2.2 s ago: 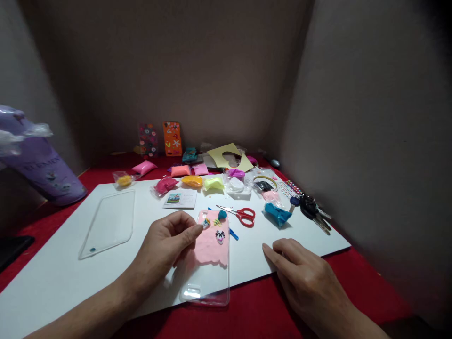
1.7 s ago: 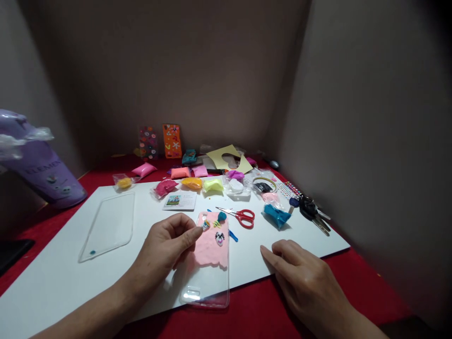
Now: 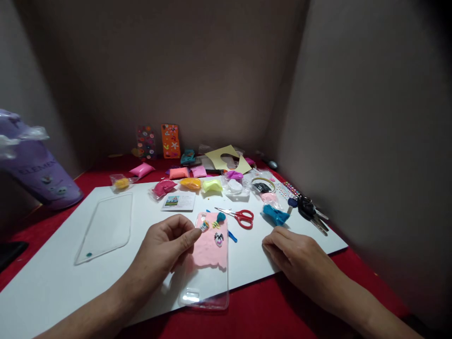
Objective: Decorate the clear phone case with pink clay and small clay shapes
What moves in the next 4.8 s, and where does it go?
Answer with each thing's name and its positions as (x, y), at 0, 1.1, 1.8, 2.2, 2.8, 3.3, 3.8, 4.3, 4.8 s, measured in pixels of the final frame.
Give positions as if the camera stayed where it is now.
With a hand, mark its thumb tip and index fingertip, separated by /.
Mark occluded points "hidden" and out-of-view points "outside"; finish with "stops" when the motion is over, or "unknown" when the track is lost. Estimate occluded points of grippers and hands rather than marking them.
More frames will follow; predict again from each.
left hand: (203, 228)/(192, 240) (205, 228)/(192, 241) (213, 232)/(205, 242) (237, 244)/(243, 238) (221, 219)/(231, 218) (225, 199)/(221, 211) (209, 192)/(205, 208) (200, 191)/(201, 209) (204, 192)/(201, 215)
right hand: (272, 241)/(270, 254) (273, 242)/(272, 254) (253, 234)/(260, 245) (238, 239)/(250, 247) (231, 214)/(232, 221) (231, 197)/(234, 209) (217, 200)/(214, 208) (208, 198)/(204, 207) (208, 202)/(202, 208)

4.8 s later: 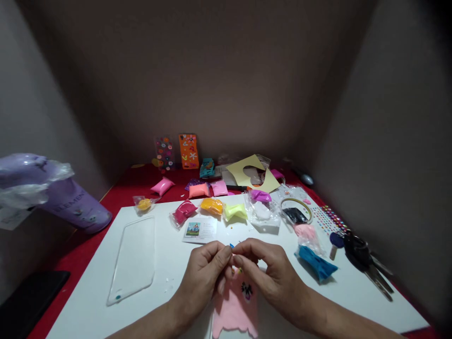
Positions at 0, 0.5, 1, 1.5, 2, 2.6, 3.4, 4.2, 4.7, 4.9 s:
left hand: (233, 243)/(230, 271) (234, 244)/(233, 272) (225, 241)/(226, 259) (230, 246)/(229, 260) (237, 266)/(242, 277) (243, 308)/(253, 310) (244, 304)/(250, 314) (243, 303)/(249, 313) (244, 305)/(250, 315) (245, 306)/(248, 316)
right hand: (238, 258)/(232, 265) (240, 257)/(237, 266) (259, 243)/(254, 248) (264, 245)/(259, 251) (264, 281)/(261, 289) (263, 278)/(257, 285) (263, 279)/(258, 287) (262, 278)/(262, 289) (264, 278)/(261, 289) (264, 278)/(258, 288)

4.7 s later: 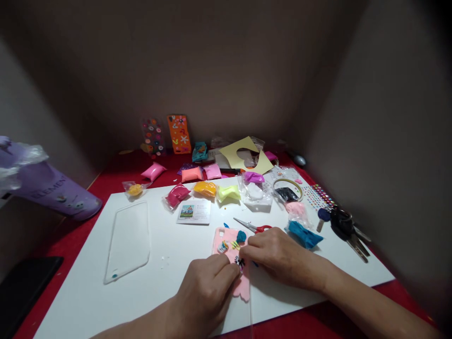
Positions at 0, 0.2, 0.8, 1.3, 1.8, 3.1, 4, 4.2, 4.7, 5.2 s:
clear phone case with pink clay: (239, 280) (239, 280) (239, 280) (239, 280) (239, 280) (239, 280) (239, 280) (229, 289) (225, 274) (229, 272)
left hand: (235, 275)/(240, 283) (236, 276)/(239, 284) (234, 274)/(239, 284) (234, 274)/(239, 284) (234, 274)/(237, 284) (230, 273)/(241, 277) (210, 246)/(210, 237) (218, 253)/(216, 248) (219, 250)/(209, 248) (223, 262)/(220, 247)
right hand: (255, 251)/(252, 261) (255, 251)/(249, 260) (261, 260)/(247, 261) (262, 260)/(252, 264) (262, 260)/(247, 263) (259, 255)/(247, 257) (263, 277)/(264, 289) (259, 275)/(263, 286) (249, 248)/(258, 267) (242, 258)/(250, 263)

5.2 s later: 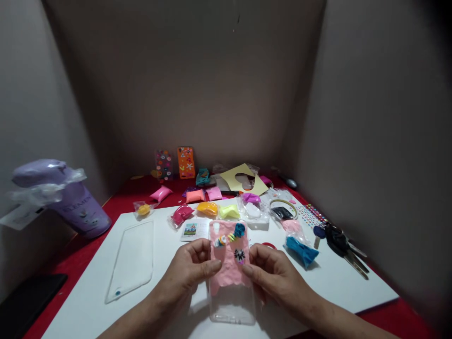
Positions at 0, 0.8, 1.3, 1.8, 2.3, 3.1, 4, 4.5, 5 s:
clear phone case with pink clay: (230, 270) (233, 292) (232, 297) (231, 292) (233, 292) (234, 285) (230, 289) stops
left hand: (224, 262)/(222, 254) (230, 271)/(225, 265) (224, 262)/(221, 266) (223, 262)/(215, 268) (225, 265)/(222, 267) (225, 263)/(219, 256) (218, 264)/(209, 268) (212, 266)/(207, 271) (213, 264)/(208, 267)
right hand: (243, 265)/(251, 274) (246, 261)/(251, 272) (248, 257)/(252, 276) (249, 251)/(256, 273) (255, 253)/(262, 280) (246, 250)/(261, 279) (245, 256)/(239, 267) (247, 255)/(241, 268) (248, 256)/(242, 269)

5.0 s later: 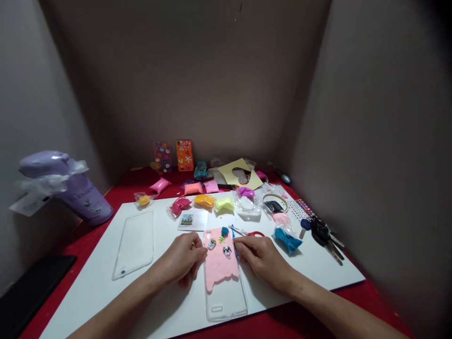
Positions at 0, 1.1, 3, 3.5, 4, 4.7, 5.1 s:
black clay packet: (274, 206) (274, 206) (273, 205) (274, 197) (255, 246) (247, 257) (242, 254)
right hand: (239, 243)/(233, 254) (239, 255)/(241, 270) (275, 210)/(267, 200) (278, 201)/(272, 195) (260, 249)/(248, 241) (254, 261)/(240, 252) (255, 258)/(243, 249)

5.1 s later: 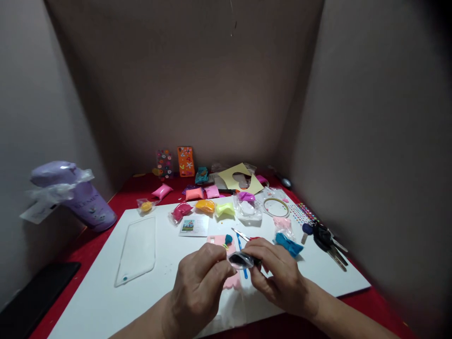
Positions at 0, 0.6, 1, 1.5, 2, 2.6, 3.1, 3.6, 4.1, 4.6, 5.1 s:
left hand: (224, 268)/(235, 274) (224, 260)/(233, 259) (224, 259)/(234, 262) (228, 257)/(233, 260) (222, 258)/(233, 258) (224, 257)/(231, 266) (226, 258)/(228, 267) (220, 253)/(229, 257) (221, 252)/(224, 259) stops

